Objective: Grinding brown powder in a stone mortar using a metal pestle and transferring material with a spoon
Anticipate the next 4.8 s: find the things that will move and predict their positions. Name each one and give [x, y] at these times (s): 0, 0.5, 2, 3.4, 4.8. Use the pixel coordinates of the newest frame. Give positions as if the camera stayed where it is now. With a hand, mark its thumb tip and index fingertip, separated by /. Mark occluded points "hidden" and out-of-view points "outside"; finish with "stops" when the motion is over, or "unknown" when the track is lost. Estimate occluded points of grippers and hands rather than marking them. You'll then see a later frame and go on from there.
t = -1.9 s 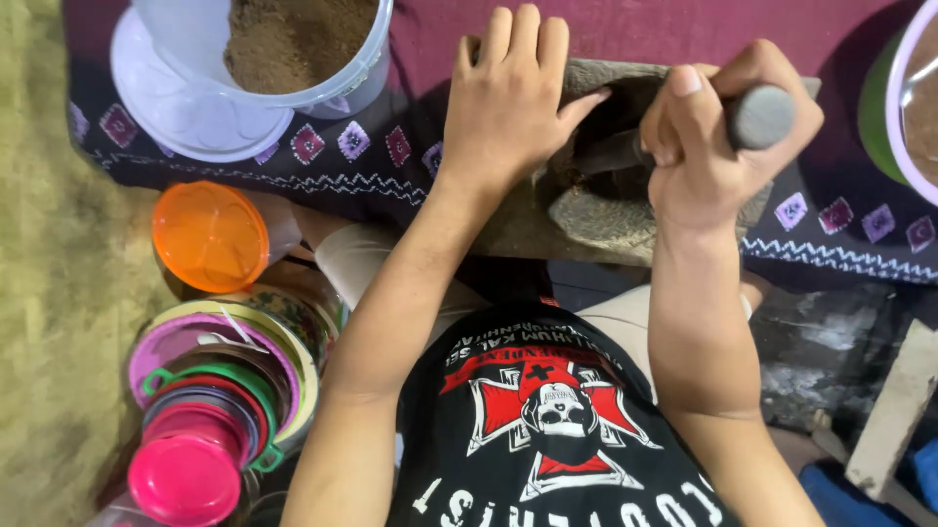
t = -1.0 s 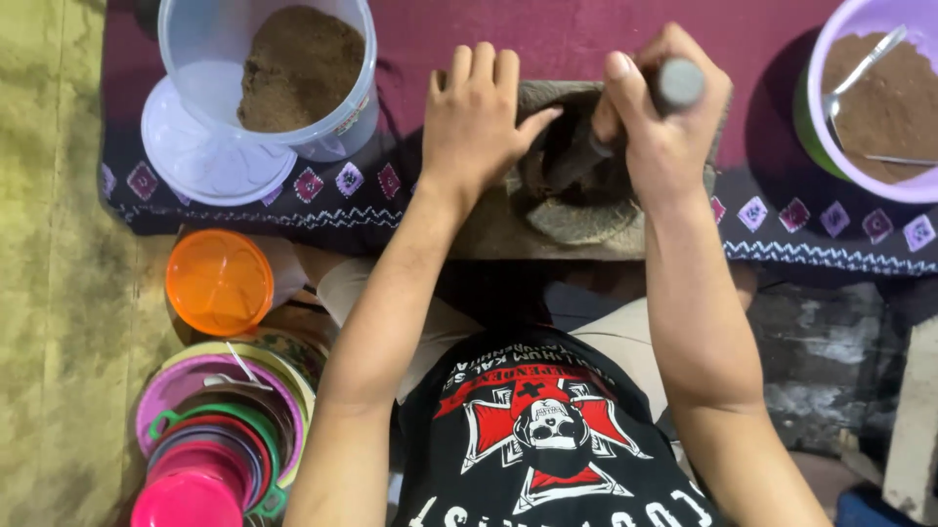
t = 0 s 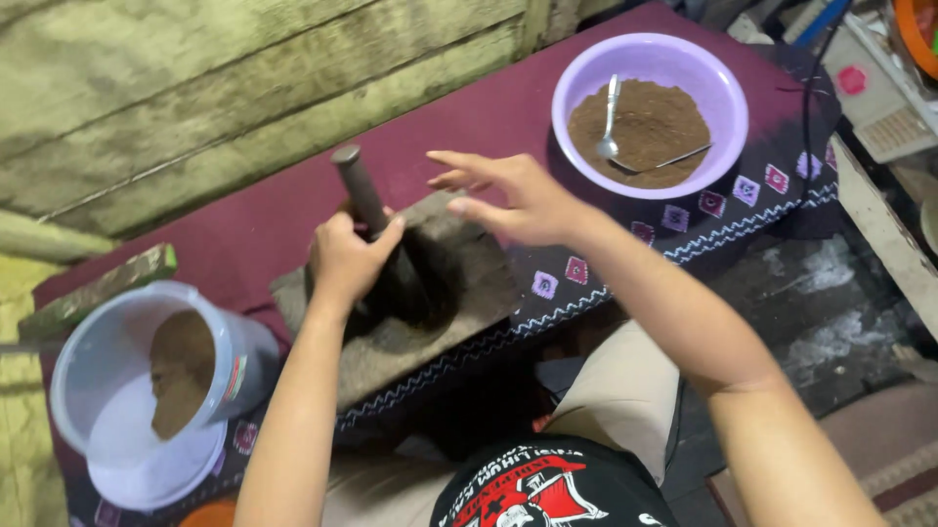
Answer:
dark metal pestle: [381, 227] [377, 241] [374, 233] [324, 246] [333, 251]
metal spoon: [663, 162] [647, 172] [595, 132] [410, 282] [397, 276]
left hand: [405, 226]/[373, 222] [388, 225]/[377, 238] [367, 202]/[373, 212] [318, 192]/[337, 231] [319, 193]/[332, 205]
right hand: [454, 200]/[431, 151] [687, 160]/[681, 160] [632, 134]/[630, 118] [436, 272]/[430, 269] [424, 267]/[401, 268]

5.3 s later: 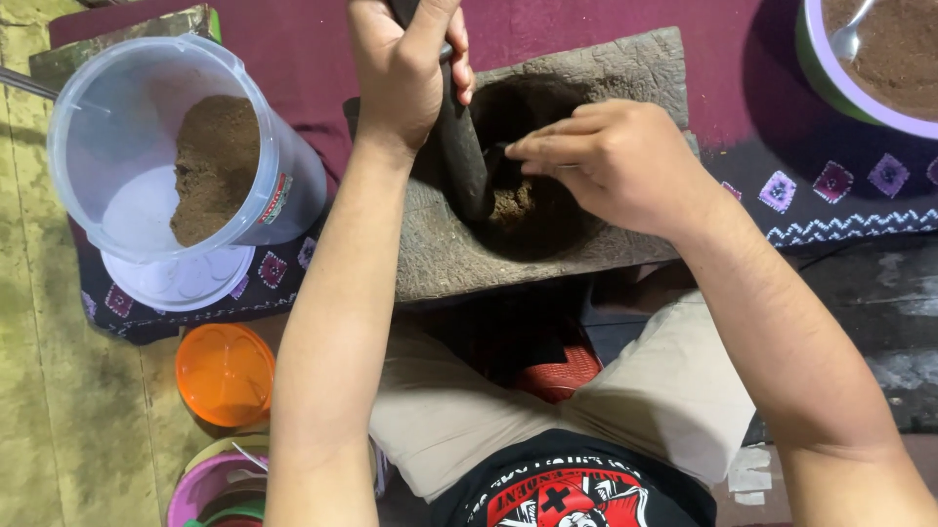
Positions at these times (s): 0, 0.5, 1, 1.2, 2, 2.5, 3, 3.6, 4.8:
metal spoon: [513, 151] [528, 165] [544, 184] [536, 168] [532, 178] [528, 184] [546, 184] [568, 105] [916, 131]
left hand: outside/[461, 18] outside/[460, 23] outside/[455, 31] outside/[454, 29] [444, 13]/[460, 56] [443, 10]/[456, 46] [441, 3]/[443, 13] outside/[448, 27] outside/[472, 32]
right hand: [545, 167]/[516, 155] [547, 161]/[529, 156] [558, 160]/[556, 156] [550, 148]/[544, 142] [543, 158]/[545, 161] [551, 170]/[542, 165] [553, 153]/[558, 159] [592, 72]/[601, 88] [841, 118]/[927, 25]

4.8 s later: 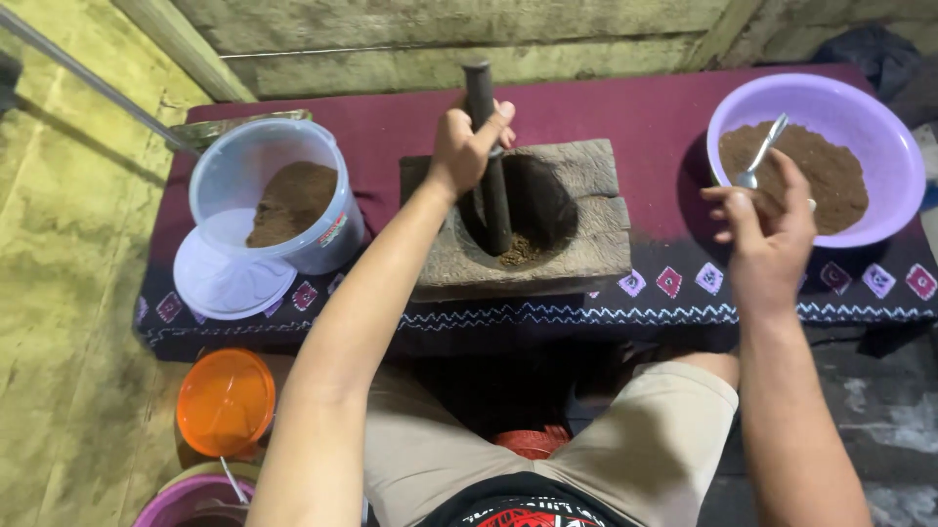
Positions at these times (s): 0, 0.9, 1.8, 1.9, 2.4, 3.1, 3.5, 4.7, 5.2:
dark metal pestle: [488, 158] [521, 203] [506, 193] [495, 198] [519, 192] [497, 191] [546, 190] [528, 208] [501, 217]
metal spoon: [777, 208] [727, 189] stops
left hand: [507, 108]/[505, 129] [494, 175]/[465, 165] [499, 170]/[470, 164] [500, 171]/[472, 164] [499, 172]/[472, 164] [500, 178]/[470, 169] [497, 176]/[469, 170] [500, 178]/[467, 172] [501, 183]/[466, 177]
right hand: [735, 200]/[774, 151] [610, 168]/[564, 186] [567, 144]/[559, 183] [522, 149]/[517, 188] [578, 162]/[564, 187] [549, 150]/[533, 172] [585, 200]/[605, 181] [588, 192]/[563, 193] [551, 171]/[539, 207]

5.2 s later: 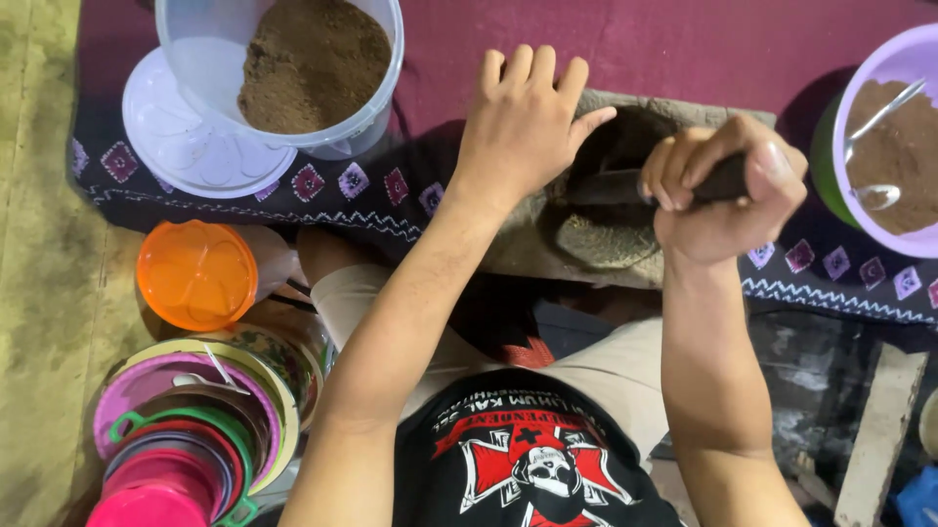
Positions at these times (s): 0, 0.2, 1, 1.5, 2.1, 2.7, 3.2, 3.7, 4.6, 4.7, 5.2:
dark metal pestle: [648, 184] [750, 212] [762, 200] [736, 181] [699, 180] [660, 179] [653, 164] [769, 199] [644, 170] [646, 187] [654, 180]
left hand: [613, 102]/[564, 76] [615, 100]/[565, 75] [615, 105]/[562, 83] [615, 104]/[565, 79] [620, 104]/[567, 75] [615, 103]/[562, 75] [622, 100]/[574, 63] [616, 100]/[577, 39] [614, 92]/[573, 54] [614, 97]/[573, 45] [621, 100]/[577, 55]
right hand: [775, 154]/[708, 187] [821, 266]/[838, 312] [819, 228]/[834, 274] [790, 215]/[852, 211] [797, 188]/[771, 213] [821, 140]/[737, 175] [783, 95]/[716, 124] [815, 244]/[842, 263] [788, 115]/[709, 134] [783, 151]/[718, 152] [798, 148]/[725, 166]

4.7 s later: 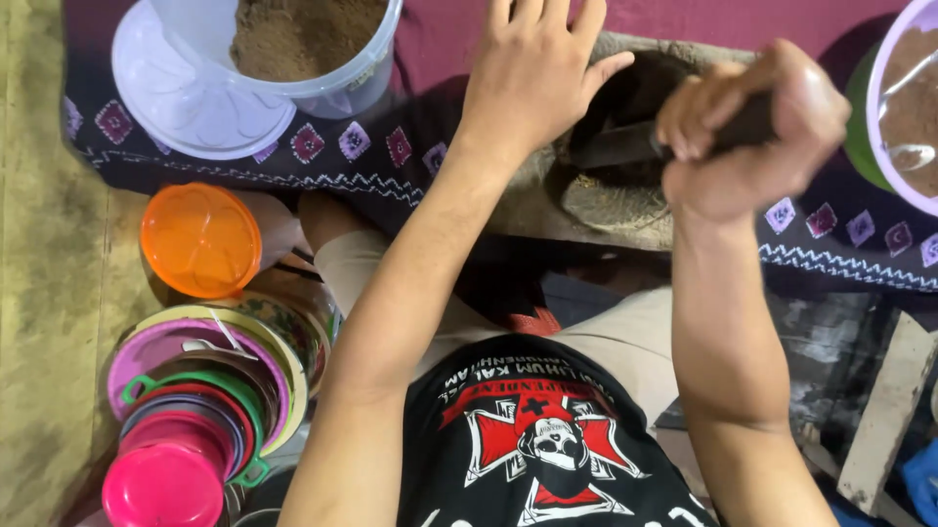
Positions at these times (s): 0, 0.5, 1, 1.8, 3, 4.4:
dark metal pestle: [663, 138] [671, 131] [771, 187] [666, 126] [783, 148] hidden
left hand: [628, 49]/outside [636, 51]/[590, 1] [634, 54]/outside [630, 51]/outside [636, 59]/[584, 12] [626, 60]/[570, 29]
right hand: [814, 91]/[741, 98] [830, 88]/[748, 116] [823, 249]/[806, 197] [782, 99]/[741, 140] [847, 216]/[888, 219] unknown

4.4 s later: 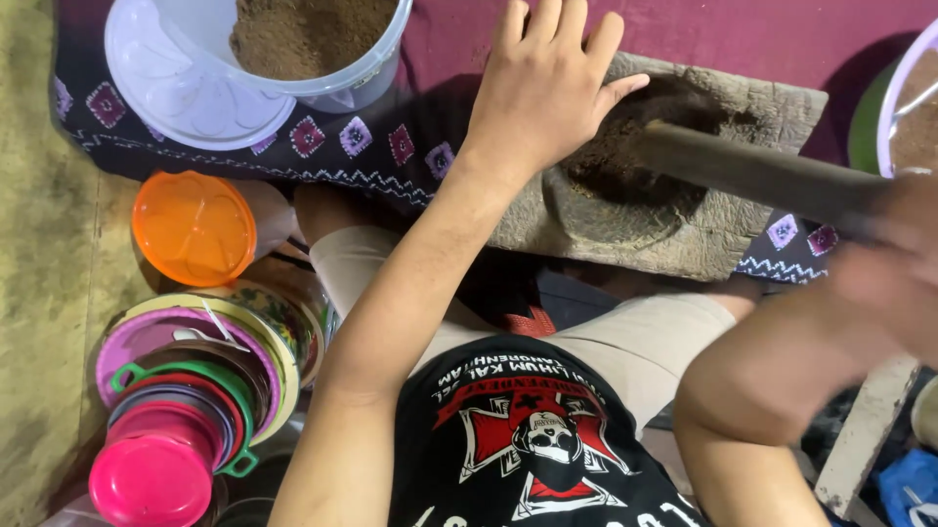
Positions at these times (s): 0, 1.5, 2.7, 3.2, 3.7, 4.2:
dark metal pestle: hidden [689, 143] [748, 189] [793, 205] [686, 190] [670, 181]

